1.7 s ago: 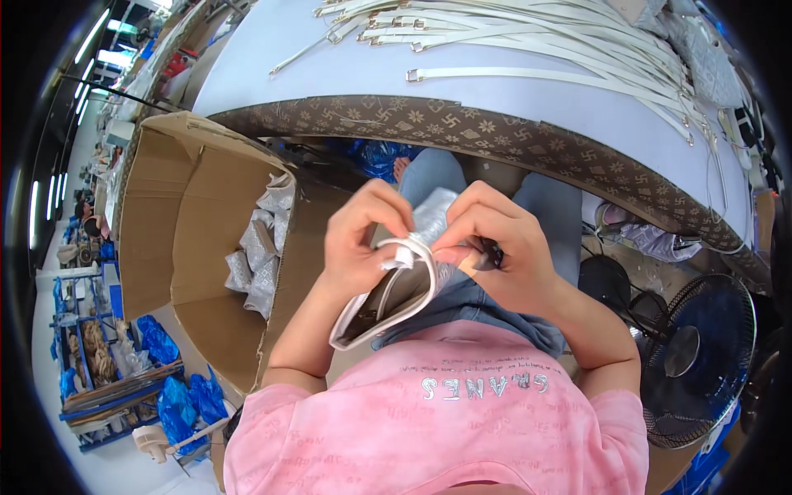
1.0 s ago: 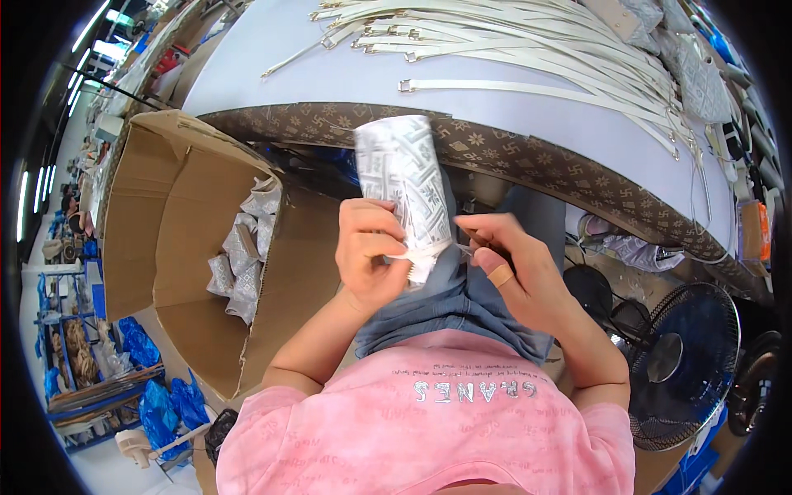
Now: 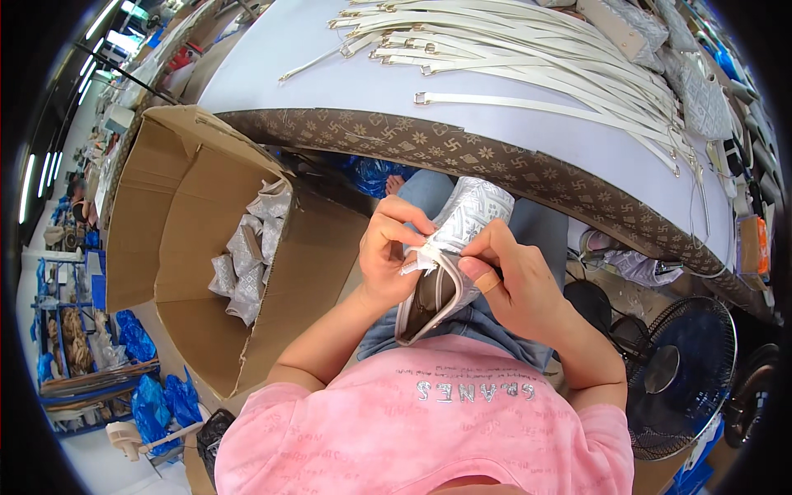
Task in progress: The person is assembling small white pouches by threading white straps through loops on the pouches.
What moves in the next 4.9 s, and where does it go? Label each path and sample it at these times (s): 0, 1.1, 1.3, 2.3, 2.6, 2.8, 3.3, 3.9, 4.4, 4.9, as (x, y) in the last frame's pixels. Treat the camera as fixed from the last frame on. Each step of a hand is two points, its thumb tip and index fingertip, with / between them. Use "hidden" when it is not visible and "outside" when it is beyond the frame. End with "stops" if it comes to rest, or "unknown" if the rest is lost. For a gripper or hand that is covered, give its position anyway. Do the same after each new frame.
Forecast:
white patterned pouch: (453, 251) (460, 248) (461, 250) (464, 256) (448, 244) (233, 215) hidden hidden hidden hidden
white patterned pouch: hidden hidden hidden hidden hidden hidden hidden (390, 258) (432, 294) (427, 278)
black thread snips: (476, 261) (498, 259) (497, 260) (501, 264) (485, 245) (476, 236) (462, 220) (528, 195) (501, 226) (465, 264)
left hand: (441, 245)/(419, 240) (450, 245)/(433, 238) (449, 243)/(432, 237) (459, 250)/(439, 238) (413, 229)/(388, 220) (151, 208)/(134, 213) outside (315, 184)/(306, 178) (422, 272)/(425, 252) (428, 261)/(432, 245)
right hand: (467, 265)/(473, 255) (475, 268)/(487, 252) (477, 268)/(488, 252) (479, 260)/(473, 236) (486, 245)/(465, 212) (486, 240)/(471, 207) (458, 221)/(442, 223) (509, 195)/(487, 201) (451, 221)/(451, 220) (452, 272)/(465, 255)

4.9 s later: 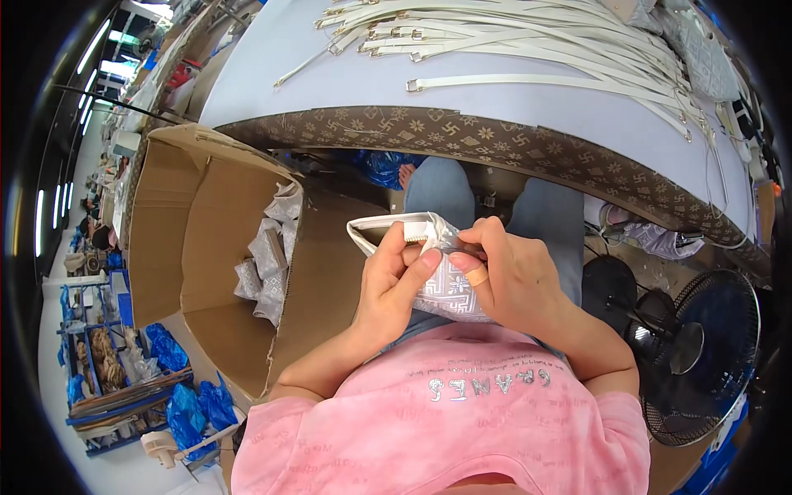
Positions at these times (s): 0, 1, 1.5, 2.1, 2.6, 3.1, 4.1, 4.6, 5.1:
white patterned pouch: (433, 267) (436, 221) (415, 297) (431, 318) (433, 320) (433, 324) (429, 317) (427, 322) (423, 315)
black thread snips: (471, 250) (500, 243) (508, 268) (520, 266) hidden hidden (518, 262) (510, 268) (530, 265)
left hand: (432, 250)/(436, 233) (432, 250)/(437, 229) (438, 236)/(468, 224) (482, 265)/(486, 254) (484, 264)/(486, 256) (486, 273)/(487, 263) (466, 263)/(482, 268) (463, 268)/(481, 282) (457, 266)/(468, 274)
right hand: (459, 259)/(471, 240) (469, 239)/(480, 209) (485, 262)/(485, 246) (517, 264)/(505, 253) (506, 277)/(510, 272) (507, 282)/(519, 274) (519, 274)/(511, 245) (531, 285)/(501, 265) (503, 273)/(498, 252)

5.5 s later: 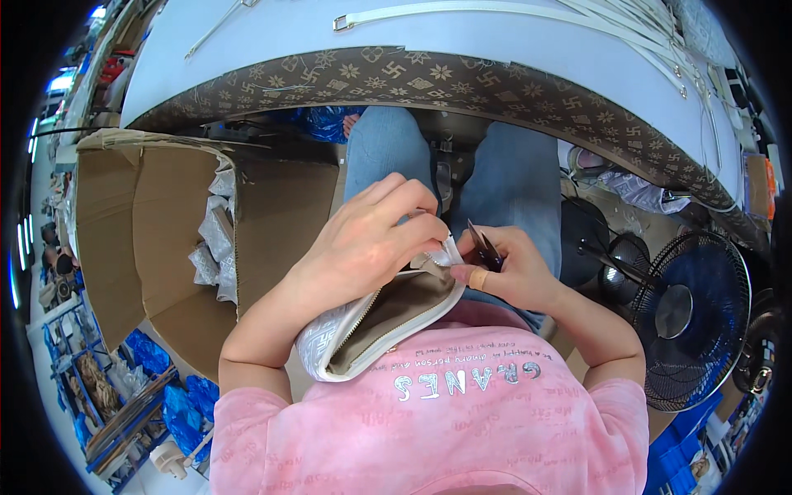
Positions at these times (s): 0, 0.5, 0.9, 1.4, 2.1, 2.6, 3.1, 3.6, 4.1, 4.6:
white patterned pouch: (379, 312) (378, 315) (380, 317) (378, 315) (379, 319) (383, 319) (371, 273) (365, 285) (370, 278) (384, 258)
black thread snips: (485, 249) (487, 244) (487, 245) (489, 252) (488, 268) (467, 256) (453, 252) (433, 247) (447, 220) (433, 170)
left hand: (434, 245)/(432, 234) (434, 256)/(439, 244) (440, 255)/(441, 239) (433, 260)/(435, 252) (434, 267)/(435, 259) (432, 266)/(433, 263) (394, 265)/(393, 225) (397, 260)/(382, 220) (405, 214)/(376, 176) (371, 215)/(378, 203)
right hand: (454, 273)/(455, 265) (457, 272)/(456, 261) (456, 272)/(455, 260) (464, 277)/(465, 268) (469, 285)/(469, 271) (482, 269)/(483, 247) (475, 200)/(464, 197) (408, 272)/(425, 238) (406, 248)/(421, 228) (430, 182)/(408, 124)

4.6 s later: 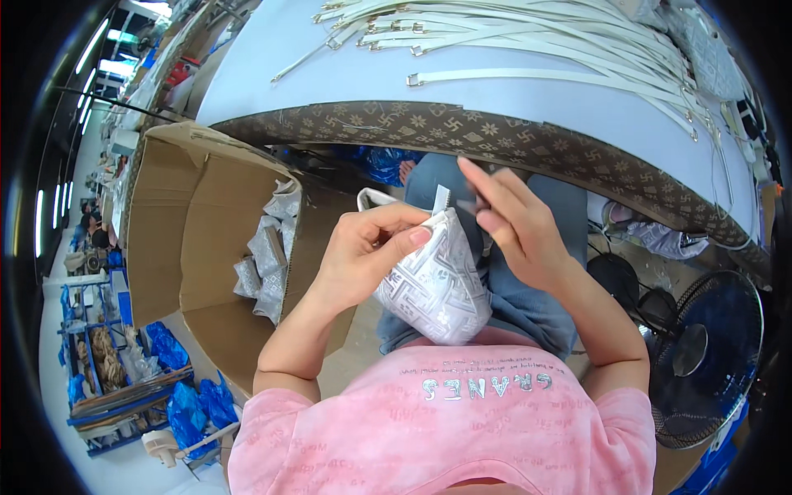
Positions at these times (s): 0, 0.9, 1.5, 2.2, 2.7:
white patterned pouch: (433, 272) (443, 278) (442, 256) (438, 255) (429, 257)
black thread snips: (478, 205) (506, 248) (524, 203) hidden hidden
left hand: (427, 236)/(433, 229) (454, 250)/(478, 219) (476, 203)/(471, 198) (451, 185)/(448, 183) (420, 226)/(422, 213)
right hand: (475, 214)/(461, 168) (490, 251)/(471, 227) (499, 205)/(505, 193) (488, 213)/(494, 199) (479, 221)/(467, 202)

